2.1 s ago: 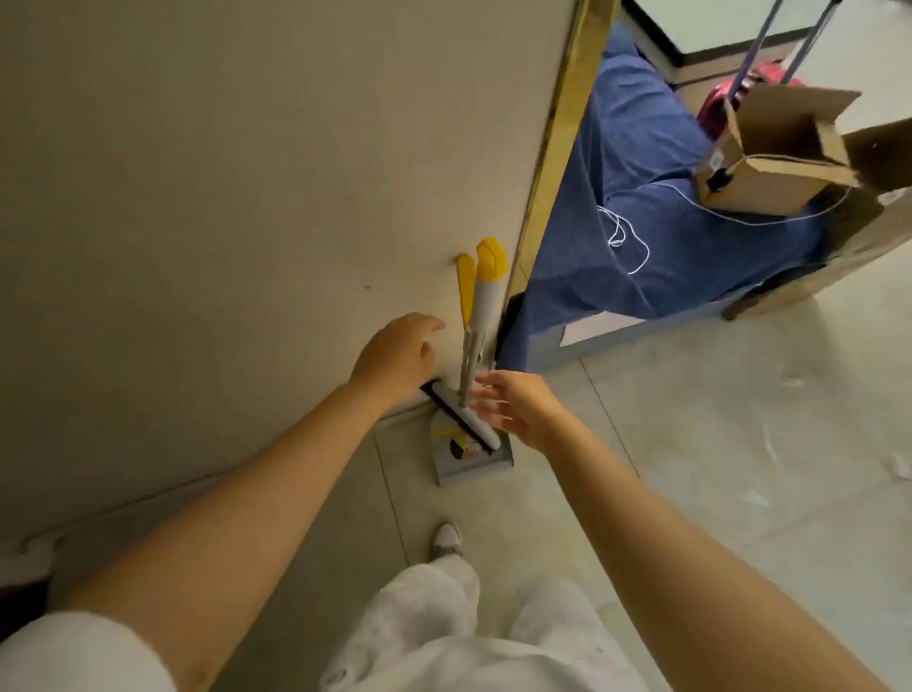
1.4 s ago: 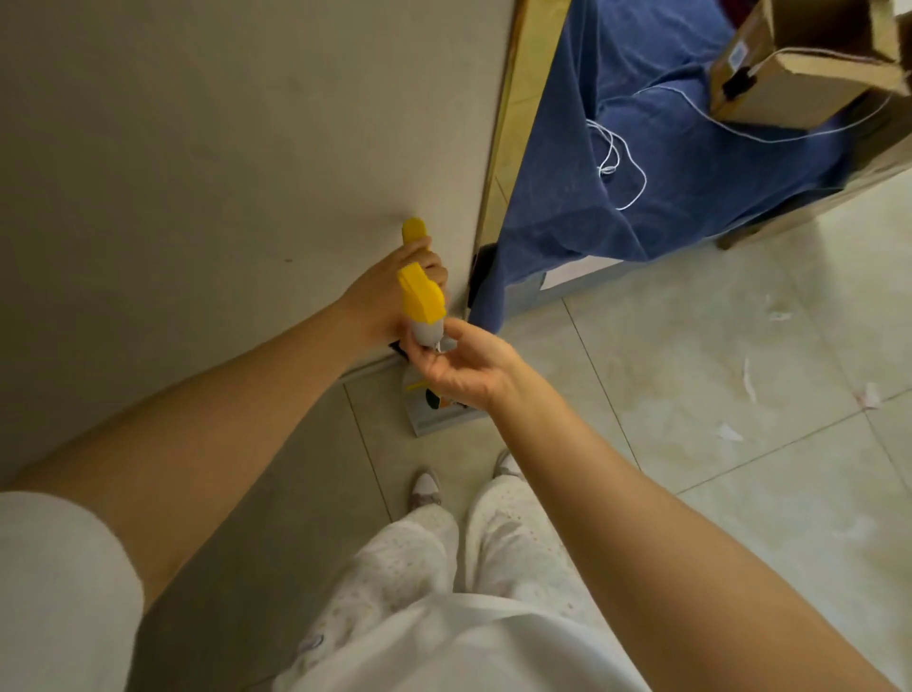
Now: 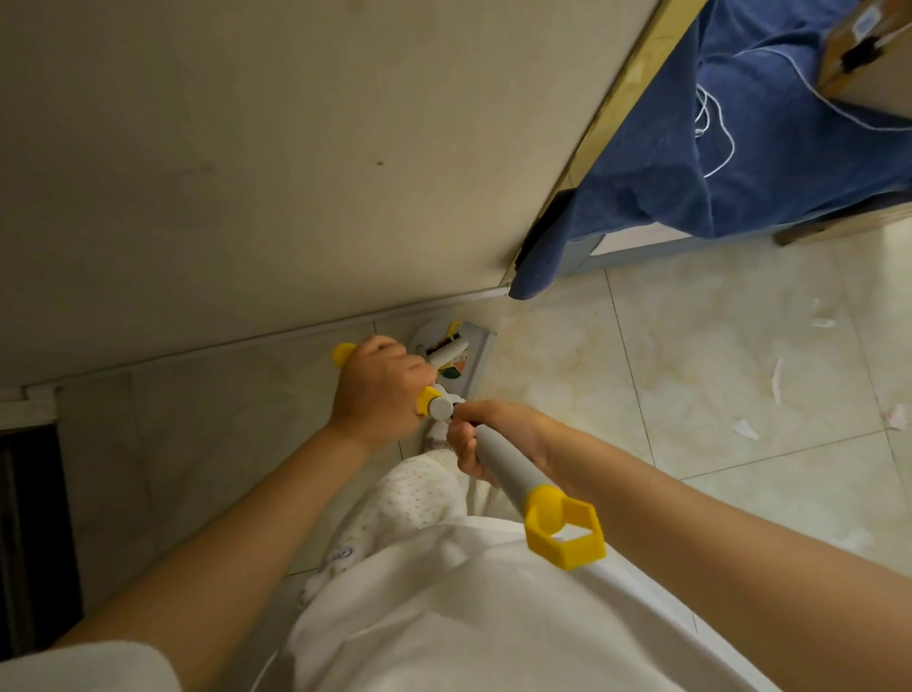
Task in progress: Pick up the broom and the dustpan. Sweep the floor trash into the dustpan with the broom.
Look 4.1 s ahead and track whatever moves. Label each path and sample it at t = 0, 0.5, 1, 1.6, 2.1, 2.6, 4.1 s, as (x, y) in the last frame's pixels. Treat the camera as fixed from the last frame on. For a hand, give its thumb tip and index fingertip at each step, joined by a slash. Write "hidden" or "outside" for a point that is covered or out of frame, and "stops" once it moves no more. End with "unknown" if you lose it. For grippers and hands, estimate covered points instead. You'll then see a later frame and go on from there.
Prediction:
gray and yellow broom: (482, 437) (481, 446) (493, 464) (592, 526) (773, 589) (908, 659) outside
gray and yellow long-handled dustpan: (450, 364) (445, 374) (474, 394) (542, 416) (708, 467) (888, 527) outside
left hand: (431, 381)/(412, 396) (420, 401)/(409, 414) (382, 435)/(361, 432) (505, 426)/(488, 424) (674, 471)/(654, 463) (876, 474)/(869, 461) outside
right hand: (445, 422)/(435, 422) (445, 434)/(440, 444) (500, 480)/(510, 483) (600, 553)/(603, 559) (740, 605)/(752, 620) (880, 677)/(878, 689) outside

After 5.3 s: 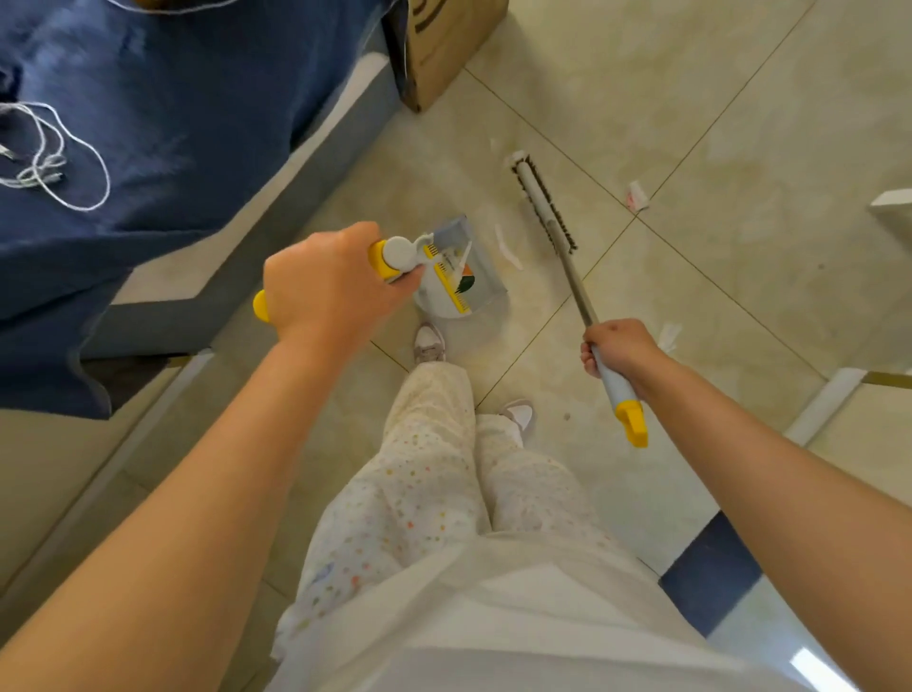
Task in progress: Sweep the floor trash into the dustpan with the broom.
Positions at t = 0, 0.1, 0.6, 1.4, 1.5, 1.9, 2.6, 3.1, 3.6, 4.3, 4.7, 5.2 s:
gray and yellow broom: (581, 297) (577, 285) (514, 271) (665, 336) (700, 357) (808, 424) (773, 428) (783, 425) (785, 431) (810, 344) (803, 231) (804, 148)
gray and yellow long-handled dustpan: (450, 274) (449, 259) (434, 194) (615, 244) (660, 265) (792, 325) (824, 334) (821, 333) (817, 338) (794, 231) (769, 91) (781, 28)
twisted white tissue scrap: (668, 337) (668, 337) (668, 337) (668, 337) (668, 337) (668, 337) (719, 339) (840, 345) hidden hidden hidden hidden
left hand: (421, 255)/(366, 275) (421, 247)/(365, 264) (416, 190)/(361, 204) (566, 276)/(513, 281) (608, 288)/(556, 289) (731, 348)/(715, 340) (773, 341)/(763, 330) (772, 336)/(755, 325) (772, 336)/(750, 329) (738, 213)/(694, 215) (723, 64)/(669, 68) (752, 26)/(709, 22)
right hand: (587, 339)/(583, 336) (583, 328)/(578, 325) (528, 303)/(526, 303) (655, 380)/(658, 386) (690, 402)/(690, 406) (791, 461)/(787, 463) (785, 474)/(781, 476) (770, 463)/(772, 466) (784, 468)/(788, 471) (807, 391)/(811, 394) (796, 273)/(800, 275) (798, 193)/(800, 194)

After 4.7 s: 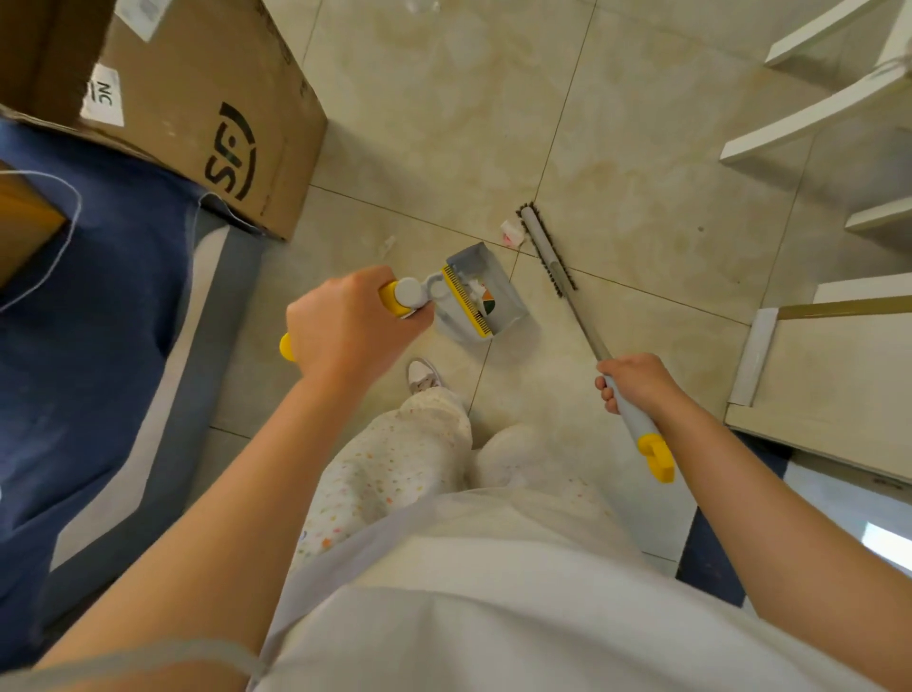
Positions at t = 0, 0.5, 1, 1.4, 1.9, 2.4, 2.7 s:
gray and yellow broom: (590, 334) (571, 248) (554, 229) (570, 229) (567, 244) (589, 241) (572, 240)
gray and yellow long-handled dustpan: (472, 295) (466, 229) (501, 184) (507, 182) (508, 176) (510, 176) (495, 181)
pink and white paper scrap: (512, 233) (512, 233) (512, 233) (512, 233) (483, 267) (483, 257) hidden
left hand: (423, 291)/(381, 311) (443, 235)/(404, 249) (478, 195)/(443, 217) (470, 207)/(434, 232) (475, 199)/(437, 221) (465, 207)/(425, 236) (453, 215)/(417, 250)
right hand: (600, 370)/(600, 378) (583, 285)/(582, 291) (572, 258)/(569, 265) (596, 270)/(598, 276) (595, 275)/(596, 280) (613, 275)/(611, 281) (606, 265)/(610, 270)

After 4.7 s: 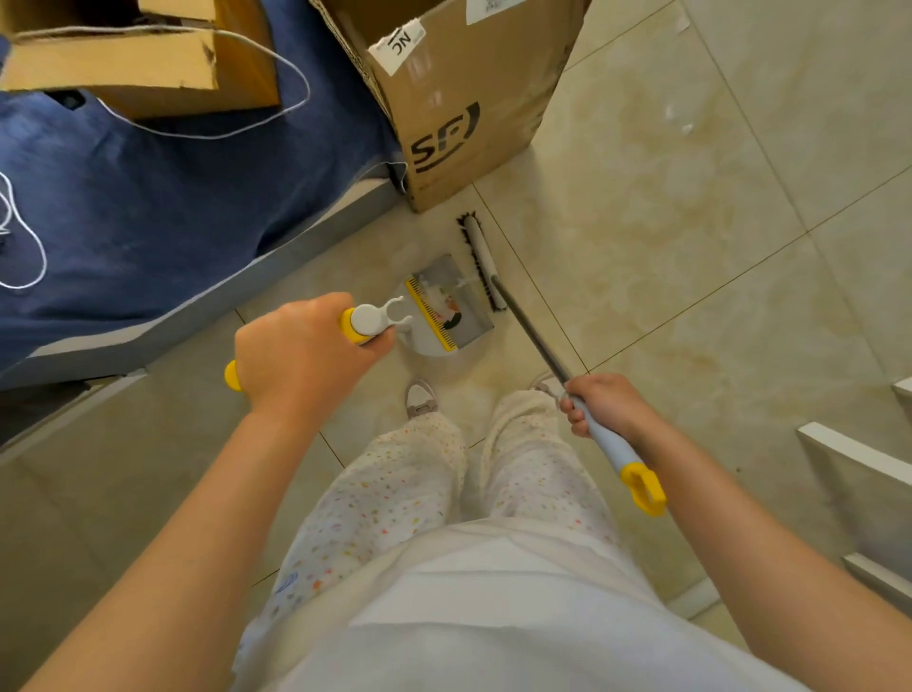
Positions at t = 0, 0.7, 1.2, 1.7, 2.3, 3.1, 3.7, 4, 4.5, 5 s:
gray and yellow broom: (543, 350) (581, 320) (542, 348) (550, 390) (726, 349) (891, 153) outside outside outside outside
gray and yellow long-handled dustpan: (439, 308) (521, 281) (507, 280) (504, 296) (667, 222) outside outside outside outside outside
left hand: (383, 319)/(329, 349) (473, 275)/(418, 300) (471, 278)/(425, 301) (456, 297)/(406, 327) (593, 225)/(543, 244) outside outside outside outside outside
right hand: (566, 391)/(562, 395) (593, 358)/(597, 364) (559, 388)/(560, 390) (593, 452)/(586, 457) (727, 408)/(722, 417) (889, 206)/(898, 203) outside outside outside outside

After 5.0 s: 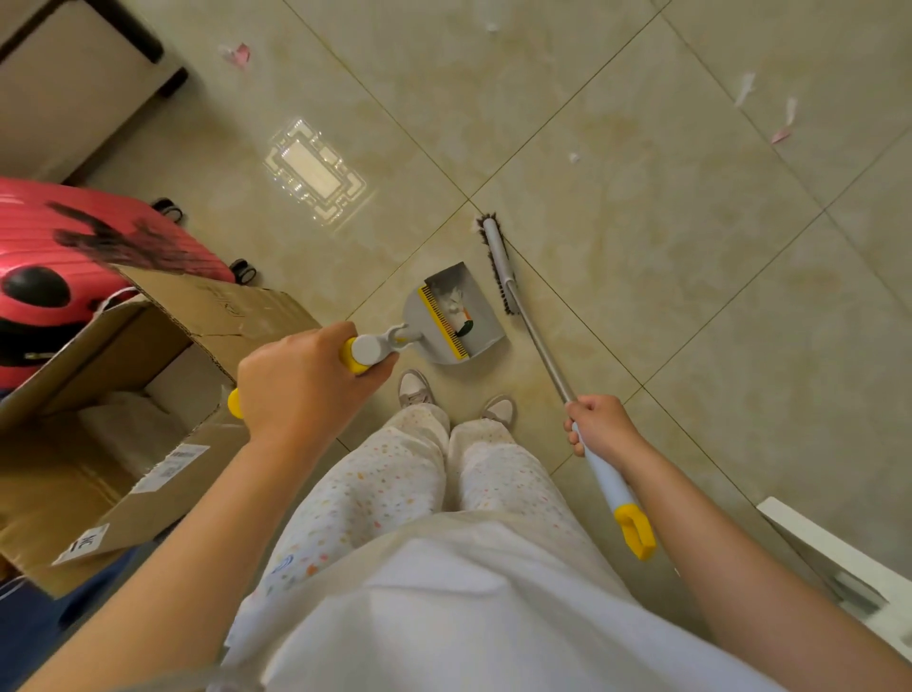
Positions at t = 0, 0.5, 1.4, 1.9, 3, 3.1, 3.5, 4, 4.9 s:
gray and yellow broom: (554, 372) (556, 265) (566, 191) (546, 192) (699, 66) (696, 57) (662, 51) (666, 64) (784, 14)
gray and yellow long-handled dustpan: (450, 317) (447, 228) (500, 133) (507, 128) outside outside outside outside outside
left hand: (389, 352)/(344, 375) (400, 247)/(355, 274) (451, 165)/(409, 190) (455, 171)/(416, 197) outside outside outside outside outside
right hand: (572, 408)/(566, 418) (572, 300)/(567, 309) (589, 226)/(592, 229) (568, 222)/(570, 221) (715, 111)/(705, 112) (707, 101)/(698, 100) (668, 91)/(660, 86) (677, 109)/(677, 107) (785, 55)/(788, 53)

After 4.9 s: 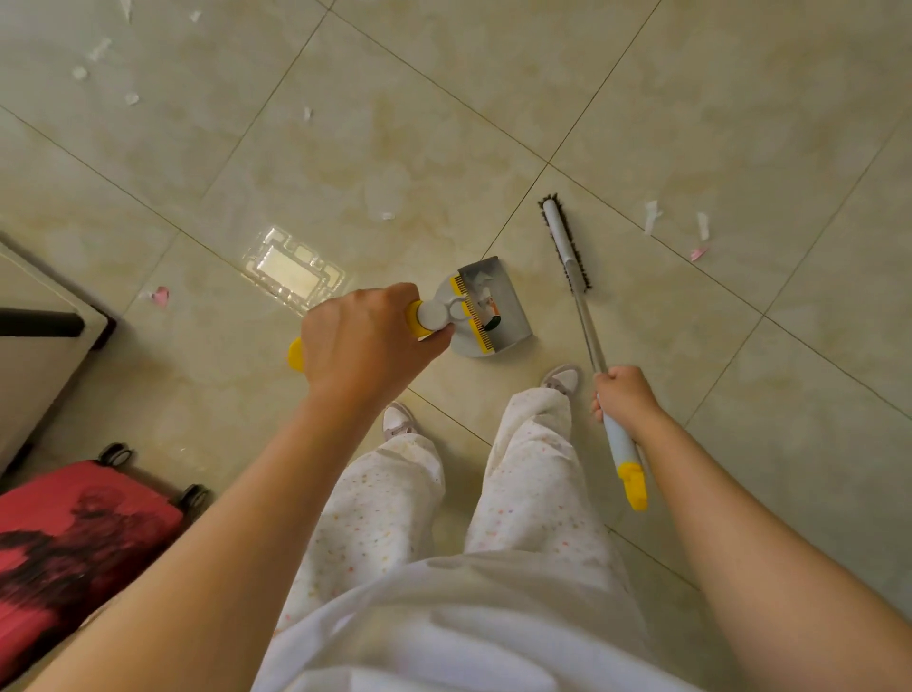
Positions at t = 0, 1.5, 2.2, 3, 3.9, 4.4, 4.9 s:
gray and yellow broom: (591, 342) (828, 271) (786, 237) (808, 226) (760, 260) (792, 273) (733, 269)
gray and yellow long-handled dustpan: (479, 308) (762, 166) (819, 134) (829, 127) (817, 136) (785, 141) (713, 169)
small pink paper scrap: (695, 254) (695, 254) (730, 225) (861, 114) (828, 131) (777, 144) (724, 158)
left hand: (445, 320)/(398, 333) (706, 152)/(652, 161) (813, 97)/(771, 93) (806, 104)/(768, 97) (794, 111)/(746, 111) (754, 119)/(707, 127) (649, 185)/(610, 202)
right hand: (603, 379)/(599, 391) (834, 310)/(828, 319) (802, 274)/(803, 267) (807, 261)/(802, 259) (770, 294)/(762, 300) (812, 310)/(810, 318) (752, 304)/(759, 310)

